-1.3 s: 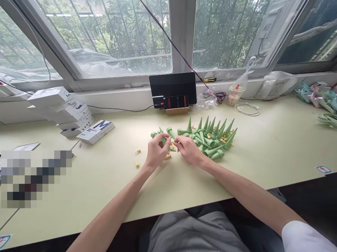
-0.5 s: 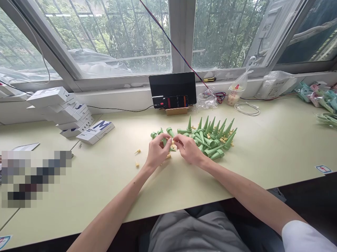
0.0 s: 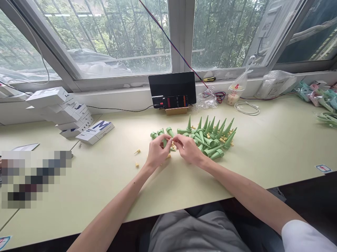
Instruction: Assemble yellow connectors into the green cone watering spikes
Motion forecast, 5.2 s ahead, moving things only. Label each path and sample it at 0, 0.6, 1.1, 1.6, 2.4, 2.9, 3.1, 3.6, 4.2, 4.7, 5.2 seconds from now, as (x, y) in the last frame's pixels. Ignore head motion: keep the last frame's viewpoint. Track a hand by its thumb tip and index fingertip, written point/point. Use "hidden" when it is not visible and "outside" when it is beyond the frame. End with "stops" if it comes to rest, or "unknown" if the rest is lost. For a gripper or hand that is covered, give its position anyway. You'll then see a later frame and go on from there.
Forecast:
green cone watering spike: (165, 141) (166, 141) (166, 144) (156, 135) (154, 133) (154, 134) (155, 134) (155, 134) (160, 144) stops
left hand: (173, 140)/(173, 142) (173, 140)/(173, 141) (168, 137)/(172, 137) (161, 133)/(163, 132) (158, 133)/(161, 132) (160, 133)/(162, 132) (160, 133)/(163, 133) stops
right hand: (175, 142)/(171, 145) (174, 143)/(170, 143) (175, 140)/(174, 141) (176, 142)/(174, 143) (172, 150)/(167, 151) (172, 153)/(169, 156) (171, 154)/(170, 156) (174, 149)/(172, 152) (174, 140)/(174, 141) (173, 141)/(173, 141) (176, 139)/(175, 138)

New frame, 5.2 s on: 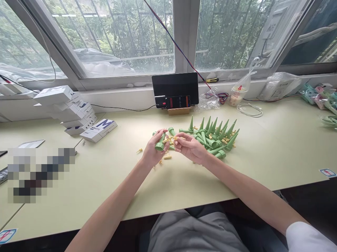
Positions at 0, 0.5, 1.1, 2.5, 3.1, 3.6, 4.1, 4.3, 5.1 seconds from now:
green cone watering spike: (160, 143) (161, 144) (163, 144) (167, 137) stops
left hand: (165, 132)/(167, 132) (166, 132)/(167, 132) (170, 134)/(168, 133) (177, 140)/(174, 134) (179, 141)/(177, 140) (180, 141)/(178, 142) (180, 141)/(177, 142) (180, 142)/(177, 142) (178, 139)/(175, 142)
right hand: (178, 139)/(177, 138) (175, 140)/(175, 141) (173, 141)/(173, 142) (175, 140)/(176, 142) (175, 139)/(178, 144) (176, 138)/(179, 144) (176, 137)/(179, 144) (176, 137)/(180, 145) (176, 139)/(175, 140)

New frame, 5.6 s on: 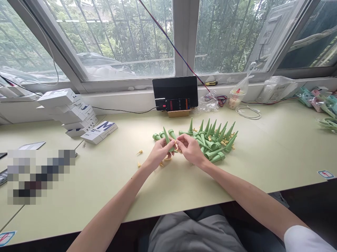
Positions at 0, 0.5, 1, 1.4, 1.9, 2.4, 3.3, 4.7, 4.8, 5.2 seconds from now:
right hand: (176, 141)/(177, 144) (176, 140)/(178, 145) (176, 139)/(181, 149) (174, 143)/(176, 145) (174, 143)/(175, 146) (173, 143)/(176, 148) (174, 142)/(180, 152) (173, 144)/(174, 149) stops

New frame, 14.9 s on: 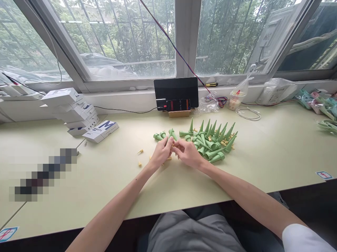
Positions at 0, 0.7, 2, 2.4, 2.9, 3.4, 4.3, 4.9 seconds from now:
left hand: (175, 137)/(173, 146) (174, 136)/(172, 145) (174, 137)/(173, 146) (174, 137)/(173, 145) (175, 137)/(174, 145) (175, 137)/(174, 144) (172, 135)/(174, 142) (175, 136)/(174, 139)
right hand: (172, 148)/(173, 151) (171, 148)/(172, 149) (173, 147)/(178, 154) (173, 146)/(179, 155) (173, 146)/(177, 155) (173, 146)/(178, 154) (174, 144)/(177, 153) (174, 143)/(175, 146)

